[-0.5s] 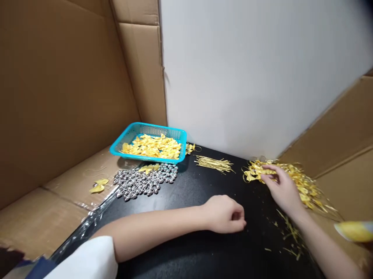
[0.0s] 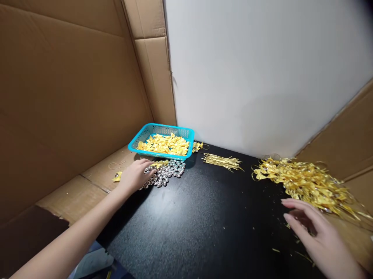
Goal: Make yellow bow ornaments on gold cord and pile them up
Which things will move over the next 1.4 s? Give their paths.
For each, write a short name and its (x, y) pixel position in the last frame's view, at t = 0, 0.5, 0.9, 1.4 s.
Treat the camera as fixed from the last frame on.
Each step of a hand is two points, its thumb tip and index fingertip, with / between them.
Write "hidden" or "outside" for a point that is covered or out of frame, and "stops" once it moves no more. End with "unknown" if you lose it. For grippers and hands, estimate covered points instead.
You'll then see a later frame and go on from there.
yellow ribbon bow: (156, 165) (156, 165) (160, 162) (212, 226)
left hand: (157, 169)/(156, 165) (163, 163)/(161, 163) (162, 165)/(158, 165) (210, 211)/(205, 219)
right hand: (286, 214)/(282, 204) (262, 226)/(258, 221) (254, 245)/(248, 245) (230, 252)/(229, 239)

